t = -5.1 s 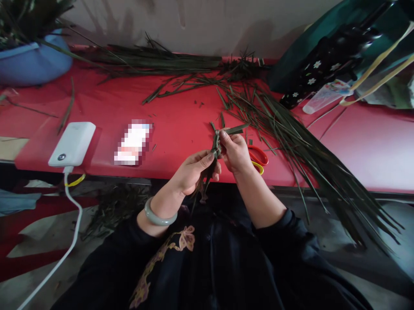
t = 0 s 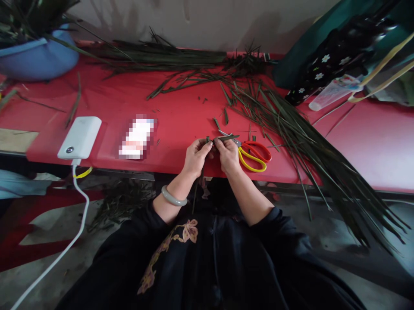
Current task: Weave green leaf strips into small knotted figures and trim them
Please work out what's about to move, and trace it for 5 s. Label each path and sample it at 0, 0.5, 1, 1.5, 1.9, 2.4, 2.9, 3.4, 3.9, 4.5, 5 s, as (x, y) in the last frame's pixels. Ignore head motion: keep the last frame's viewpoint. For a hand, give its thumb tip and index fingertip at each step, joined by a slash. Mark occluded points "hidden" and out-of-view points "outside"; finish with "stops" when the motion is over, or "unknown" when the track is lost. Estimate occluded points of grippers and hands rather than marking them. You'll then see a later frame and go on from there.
woven green leaf figure: (210, 142) (209, 142) (210, 142) (208, 141) (211, 142) (207, 142) (207, 142) (217, 140) (216, 149) (214, 149) (211, 149)
left hand: (213, 142)/(211, 144) (211, 143)/(210, 142) (212, 142)/(211, 143) (212, 142)/(211, 143) (213, 144)/(213, 144) (208, 142)/(208, 140) (209, 140)/(203, 138) (212, 146)/(216, 141) (220, 157)/(222, 148) (218, 154)/(218, 145) (214, 151)/(214, 143)
right hand: (215, 138)/(214, 144) (216, 140)/(214, 143) (216, 140)/(215, 143) (213, 141)/(212, 142) (215, 138)/(214, 145) (231, 140)/(230, 137) (203, 161)/(206, 155) (215, 150)/(218, 153) (213, 165)/(219, 166) stops

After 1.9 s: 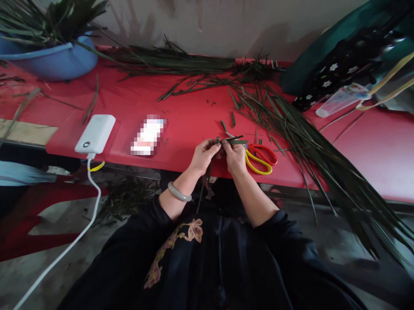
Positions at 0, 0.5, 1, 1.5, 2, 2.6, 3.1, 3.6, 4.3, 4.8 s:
left hand: (221, 144)/(221, 145) (217, 142)/(216, 140) (218, 139)/(213, 138) (222, 145)/(225, 141) (229, 156)/(231, 148) (227, 153)/(227, 145) (223, 150)/(223, 143) (216, 139)/(218, 140) (218, 143)/(216, 142) (221, 146)/(219, 146)
right hand: (223, 139)/(221, 145) (239, 141)/(238, 139) (211, 160)/(213, 154) (224, 149)/(225, 153) (221, 163)/(226, 165) (221, 163)/(227, 166) (220, 162)/(224, 167) (227, 152)/(220, 157) (222, 158)/(222, 157) (218, 161)/(217, 162)

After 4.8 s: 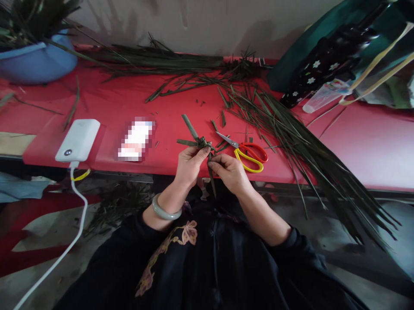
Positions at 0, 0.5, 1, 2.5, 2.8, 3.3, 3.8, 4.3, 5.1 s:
woven green leaf figure: (205, 147) (208, 147) (213, 150) (207, 147) (206, 146) (187, 136) (209, 144) (218, 141) (214, 145)
left hand: (210, 148)/(208, 147) (214, 153)/(212, 150) (215, 158)/(217, 153) (213, 153)/(213, 157) (209, 151)/(210, 154) (191, 137)/(188, 141) (215, 151)/(213, 154) (217, 150)/(216, 148) (212, 149)/(213, 139)
right hand: (208, 163)/(208, 164) (221, 156)/(221, 154) (220, 156)/(221, 153) (216, 162)/(214, 163) (214, 164)/(213, 167) (223, 178)/(220, 184) (231, 161)/(225, 157) (222, 145)/(221, 145) (221, 138)/(218, 138)

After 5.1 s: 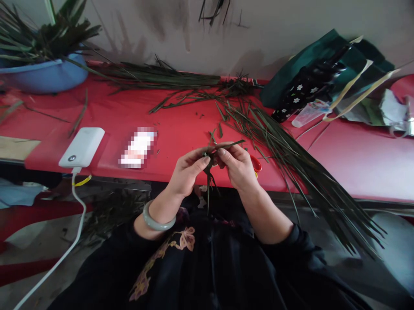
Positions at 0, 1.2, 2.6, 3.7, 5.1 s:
woven green leaf figure: (212, 154) (205, 162) (211, 166) (215, 168) (218, 170)
left hand: (210, 158)/(211, 149) (213, 165)/(208, 160) (216, 168)/(214, 162) (220, 170)/(214, 174) (223, 175)/(218, 169)
right hand: (218, 149)/(215, 149) (215, 167)/(213, 167) (218, 166)/(215, 169) (220, 162)/(218, 169) (226, 168)/(224, 165)

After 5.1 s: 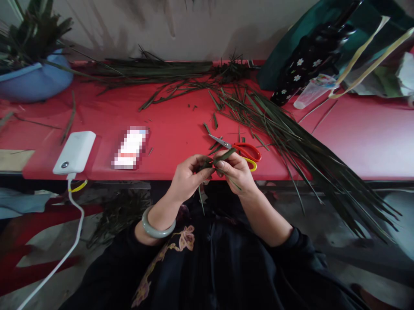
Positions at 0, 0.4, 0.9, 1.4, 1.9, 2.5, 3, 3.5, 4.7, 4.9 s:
woven green leaf figure: (210, 164) (204, 164) (204, 164) (205, 164) (189, 153) (183, 149) (189, 151) (188, 152) (181, 157) (182, 158)
scissors with red and yellow handles: (234, 149) (234, 149) (234, 149) (234, 149) (232, 149) (249, 154) (243, 169) (247, 172) (263, 179) (263, 179)
left hand: (215, 169)/(211, 163) (208, 164)/(204, 162) (211, 164)/(209, 164) (211, 163)/(208, 166) (196, 153)/(193, 151) (188, 148)/(185, 147) (194, 149)/(191, 150) (194, 152)/(191, 152) (188, 160)/(185, 155) (188, 162)/(185, 156)
right hand: (217, 161)/(216, 158) (212, 162)/(213, 167) (210, 162)/(212, 166) (211, 160)/(213, 165) (235, 155)/(235, 147) (251, 163)/(249, 146) (233, 179)/(236, 157) (238, 179)/(240, 163) (260, 191)/(253, 170) (262, 189)/(253, 170)

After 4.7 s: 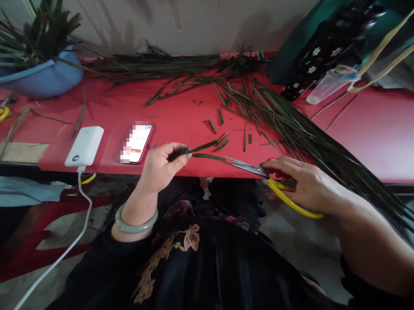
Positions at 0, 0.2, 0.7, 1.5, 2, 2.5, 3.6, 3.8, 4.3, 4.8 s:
woven green leaf figure: (184, 152) (185, 154) (187, 157) (194, 162) (197, 165) (198, 164) (185, 154) (180, 150) (188, 151) (195, 130)
scissors with red and yellow handles: (268, 177) (269, 177) (268, 177) (264, 181) (261, 184) (261, 183) (266, 178) (268, 178) (263, 172) (260, 149)
left hand: (191, 155)/(188, 151) (190, 157)/(188, 151) (192, 160)/(191, 154) (201, 168)/(199, 163) (204, 170)/(203, 165) (207, 171)/(202, 164) (190, 158)/(188, 150) (185, 153)/(182, 146) (192, 155)/(191, 150) (201, 134)/(200, 129)
right hand: (265, 190)/(259, 168) (267, 188)/(258, 168) (266, 188)/(257, 170) (265, 189)/(253, 173) (264, 190)/(251, 175) (263, 191)/(251, 175) (265, 189)/(256, 169) (266, 190)/(259, 169) (262, 182)/(257, 164) (256, 161)/(254, 142)

